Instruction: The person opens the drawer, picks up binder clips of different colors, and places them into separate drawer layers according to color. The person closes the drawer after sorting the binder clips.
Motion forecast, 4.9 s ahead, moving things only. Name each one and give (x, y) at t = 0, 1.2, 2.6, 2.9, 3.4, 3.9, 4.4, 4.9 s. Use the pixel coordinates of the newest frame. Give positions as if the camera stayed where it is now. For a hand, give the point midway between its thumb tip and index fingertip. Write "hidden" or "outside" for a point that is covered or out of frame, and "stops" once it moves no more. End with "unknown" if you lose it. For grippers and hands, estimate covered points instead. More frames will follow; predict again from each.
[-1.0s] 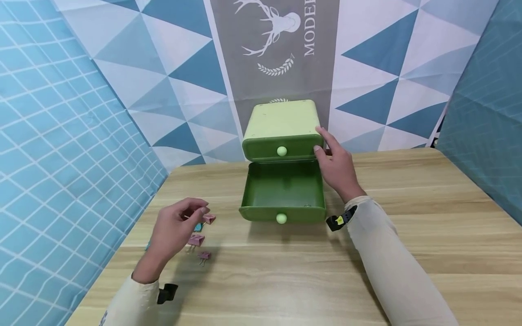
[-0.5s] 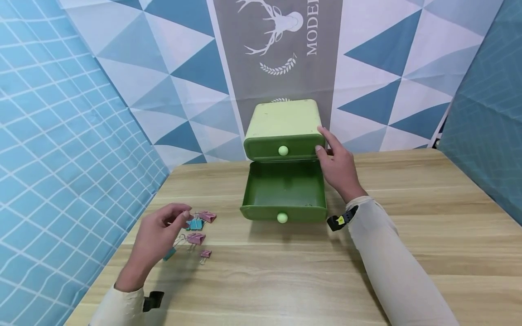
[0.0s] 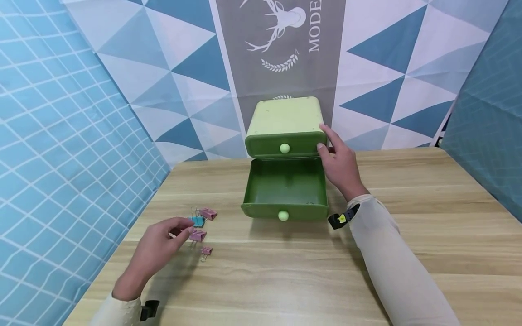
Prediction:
small pink binder clip: (206, 251) (208, 251) (209, 238) (213, 230) (219, 215) (237, 205) (252, 200) (272, 193)
left hand: (186, 229) (198, 257) (197, 236) (199, 228) (206, 215) (225, 206) (240, 199) (260, 193)

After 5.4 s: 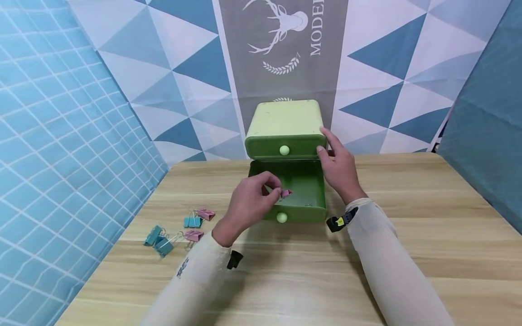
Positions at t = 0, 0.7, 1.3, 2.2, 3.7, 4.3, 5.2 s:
small pink binder clip: (286, 193) (300, 197) (304, 201) stops
left hand: (277, 191) (297, 197) (302, 199) (292, 189) (218, 204) (200, 219) (191, 235)

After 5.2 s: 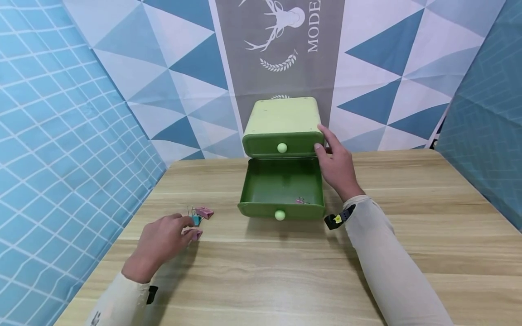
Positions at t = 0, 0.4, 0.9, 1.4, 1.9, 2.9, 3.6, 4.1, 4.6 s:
large pink binder clip: (197, 234) (195, 233) (196, 233) (197, 231) (195, 225) (206, 208) (217, 199) (228, 189) (256, 179)
left hand: (189, 234) (187, 238) (187, 239) (185, 233) (185, 225) (194, 210) (205, 199) (217, 188) (245, 181)

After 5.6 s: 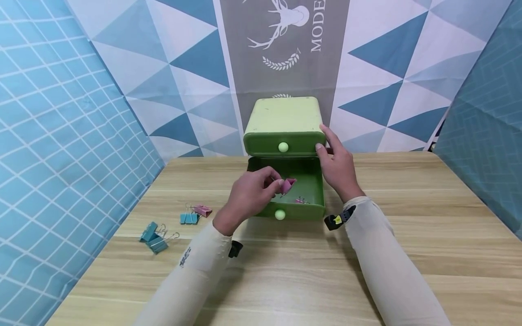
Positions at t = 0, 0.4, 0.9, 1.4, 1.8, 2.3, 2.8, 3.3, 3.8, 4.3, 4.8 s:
large pink binder clip: (288, 185) (295, 186) (297, 194) (289, 199) stops
left hand: (277, 184) (288, 186) (292, 191) (288, 187) (278, 185) (258, 187) (233, 194) (202, 198) (194, 205) (193, 211) (191, 210)

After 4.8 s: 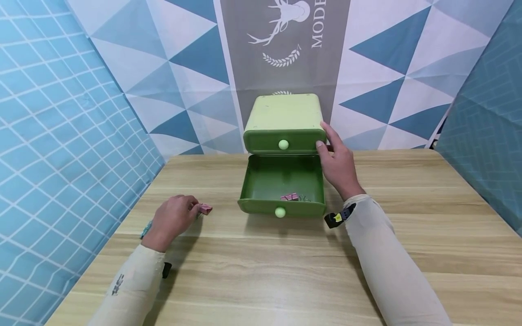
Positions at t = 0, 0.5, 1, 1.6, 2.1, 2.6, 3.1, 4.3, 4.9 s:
large pink binder clip: (205, 208) (205, 209) (209, 202) (209, 194) (212, 191) (215, 187) (219, 181) (262, 179) (269, 193)
left hand: (191, 208) (191, 209) (194, 204) (193, 197) (195, 191) (195, 185) (200, 179) (248, 176) (260, 186)

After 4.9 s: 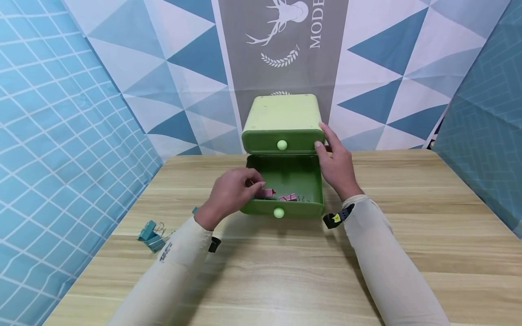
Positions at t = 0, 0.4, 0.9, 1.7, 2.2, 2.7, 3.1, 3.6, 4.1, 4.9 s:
large pink binder clip: (288, 197) (288, 197) (288, 197) (288, 197) (288, 197) (288, 197) (268, 193) hidden hidden hidden
green drawer with round knob: (281, 190) (281, 190) (281, 190) (281, 190) (281, 190) (280, 191) (280, 188) (281, 179) (282, 172) (282, 165)
left hand: (258, 187) (259, 188) (258, 188) (263, 198) (274, 214) (281, 219) (280, 213) (281, 197) (282, 183) (283, 172)

